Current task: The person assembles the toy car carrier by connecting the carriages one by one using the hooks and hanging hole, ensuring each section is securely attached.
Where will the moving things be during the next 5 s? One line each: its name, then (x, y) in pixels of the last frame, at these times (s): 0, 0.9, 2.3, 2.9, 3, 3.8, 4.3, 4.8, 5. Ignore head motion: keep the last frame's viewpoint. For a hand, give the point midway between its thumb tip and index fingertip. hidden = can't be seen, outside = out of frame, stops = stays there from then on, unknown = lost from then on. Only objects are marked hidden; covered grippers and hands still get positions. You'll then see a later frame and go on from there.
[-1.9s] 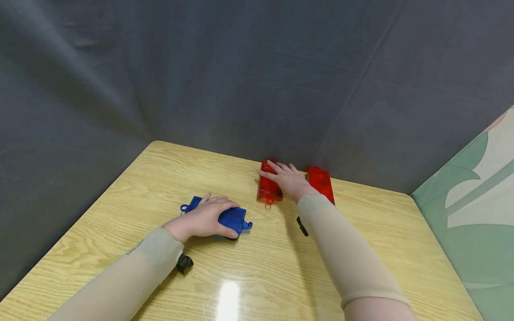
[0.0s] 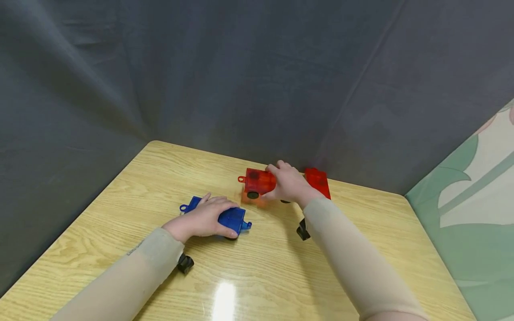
red toy carriage: (273, 185) (290, 203) (285, 231) stops
right hand: (269, 184) (286, 205) (283, 231) (282, 234) stops

